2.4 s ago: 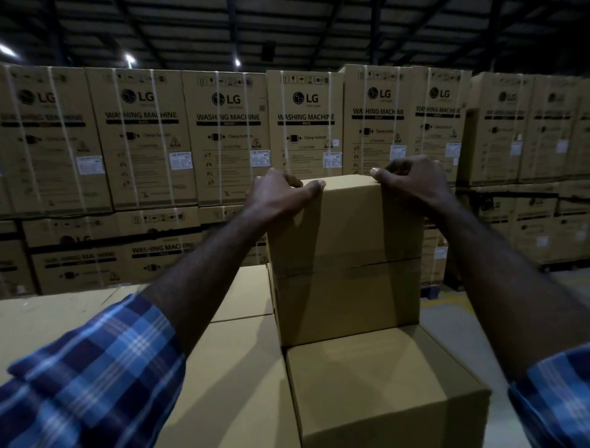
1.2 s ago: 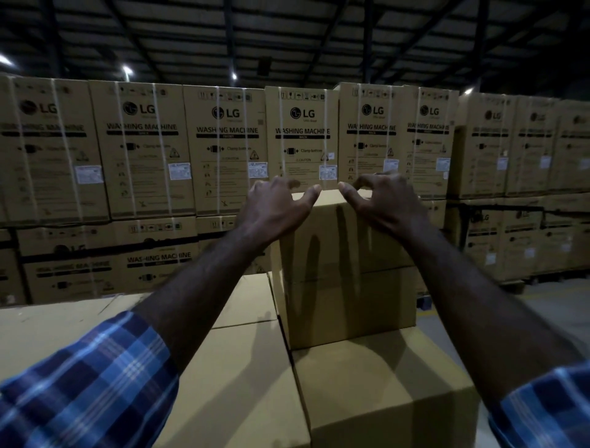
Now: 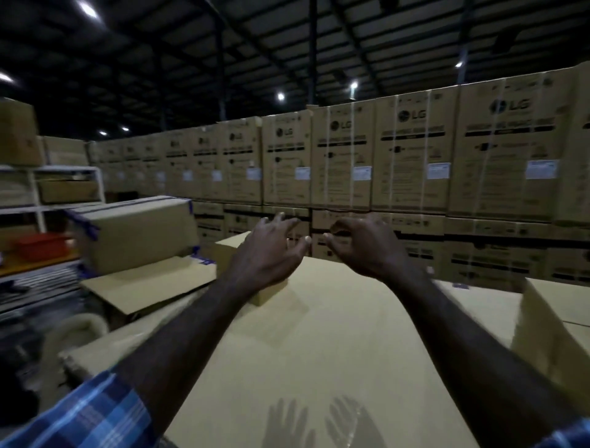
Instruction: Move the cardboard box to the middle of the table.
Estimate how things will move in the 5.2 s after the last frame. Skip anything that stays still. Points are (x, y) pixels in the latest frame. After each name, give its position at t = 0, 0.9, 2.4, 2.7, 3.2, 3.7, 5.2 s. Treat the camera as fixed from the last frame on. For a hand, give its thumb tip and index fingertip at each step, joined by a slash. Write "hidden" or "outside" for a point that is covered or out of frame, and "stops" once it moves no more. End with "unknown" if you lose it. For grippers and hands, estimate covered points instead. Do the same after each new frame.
taped cardboard box: (238, 260) (238, 260) (238, 260) (238, 260) (239, 258) (240, 258) (309, 257)
small orange and white label: hidden (255, 241) (255, 241) (255, 241) (255, 241) (255, 241) (336, 219)
left hand: (308, 236)/(296, 213) (215, 246)/(210, 233) (217, 237)/(218, 228) (224, 238)/(226, 231) (232, 243)/(234, 238) (232, 241)/(233, 238) (296, 225)/(298, 217)
right hand: (323, 235)/(332, 232) (233, 252)/(240, 245) (228, 237)/(236, 236) (237, 239)/(247, 238) (247, 245)/(260, 245) (250, 244)/(261, 244) (334, 229)/(352, 227)

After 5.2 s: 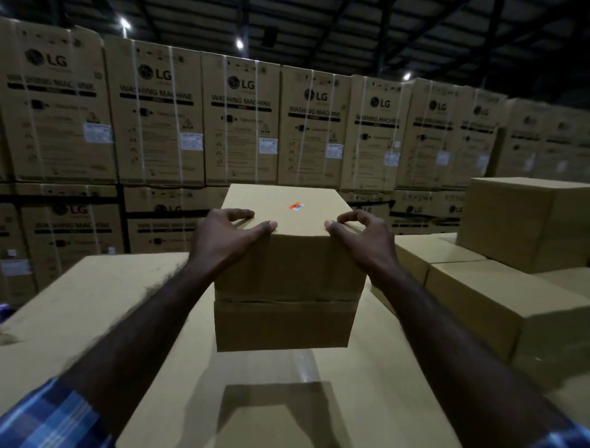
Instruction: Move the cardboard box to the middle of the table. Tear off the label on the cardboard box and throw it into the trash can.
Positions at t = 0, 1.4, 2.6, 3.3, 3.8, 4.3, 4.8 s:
taped cardboard box: (288, 266) (341, 323) (340, 328) (339, 330) (338, 332) stops
small orange and white label: (296, 206) (350, 277) (343, 283) (343, 284) (355, 282) (355, 289) (359, 287)
left hand: (272, 222)/(252, 208) (343, 296)/(321, 285) (351, 294)/(333, 276) stops
right hand: (327, 222)/(338, 215) (380, 293)/(383, 288) (356, 277)/(348, 269) (351, 273)/(348, 271) (365, 268)/(361, 272) (363, 271)/(361, 277) (367, 269)/(365, 274)

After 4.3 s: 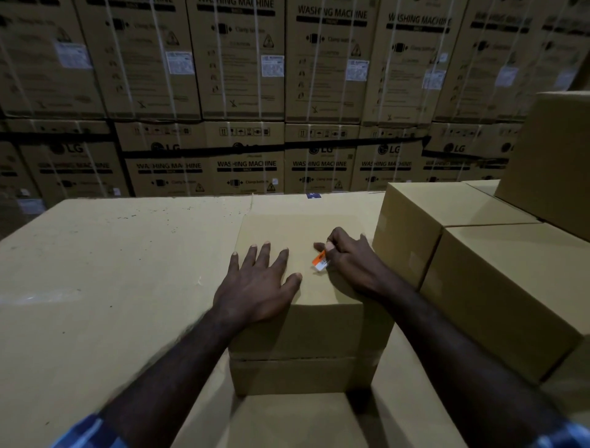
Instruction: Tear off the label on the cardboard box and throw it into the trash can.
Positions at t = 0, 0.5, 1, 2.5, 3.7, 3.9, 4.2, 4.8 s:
small orange and white label: (320, 261) (326, 259) (318, 269) (382, 273) hidden hidden hidden outside
left hand: (299, 274)/(286, 244) (298, 275)/(287, 244) (299, 276)/(286, 245) (331, 269)/(316, 234) outside unknown
right hand: (326, 240)/(322, 248) (333, 237)/(330, 244) (323, 247)/(319, 255) (386, 250)/(392, 259) unknown

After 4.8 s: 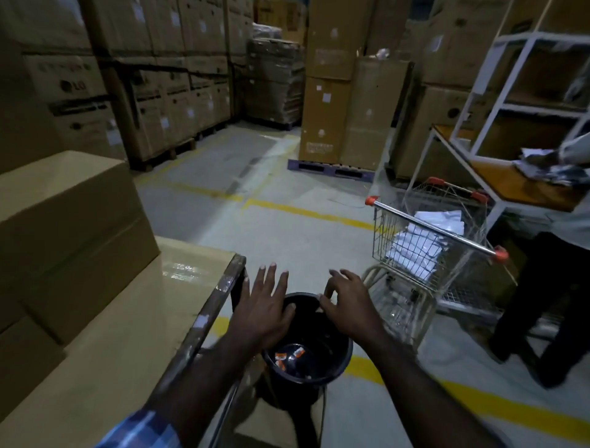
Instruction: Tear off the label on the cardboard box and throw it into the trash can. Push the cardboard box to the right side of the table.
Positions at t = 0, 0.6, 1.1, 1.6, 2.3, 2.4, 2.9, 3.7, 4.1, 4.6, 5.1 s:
left hand: (295, 303)/(285, 266) (289, 304)/(285, 278) (291, 304)/(288, 280) (290, 301)/(287, 277) (284, 274)/(270, 247) (285, 276)/(269, 248) (146, 397)/(84, 345) unknown
right hand: (320, 295)/(328, 297) (308, 310)/(312, 310) (307, 307)/(317, 308) (306, 298)/(314, 302) (301, 265)/(301, 257) (299, 264)/(298, 254) (160, 344)/(159, 321) unknown

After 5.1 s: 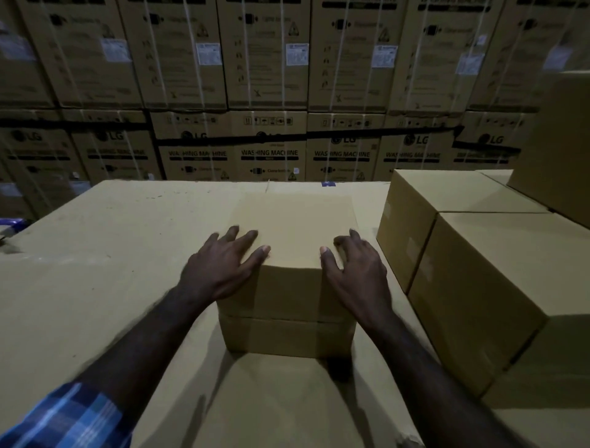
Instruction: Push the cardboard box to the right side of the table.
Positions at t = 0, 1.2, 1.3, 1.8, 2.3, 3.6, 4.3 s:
taped cardboard box: (289, 272) (363, 166) (390, 158) (490, 163) (481, 176) (486, 175) (492, 174)
left hand: (268, 247)/(255, 228) (361, 57)/(339, 33) (412, 36)/(381, 17) outside/(568, 24) outside/(573, 39) outside/(570, 45) outside/(577, 40)
right hand: (324, 249)/(335, 240) (438, 51)/(462, 52) (495, 26)/(514, 30) outside outside outside outside

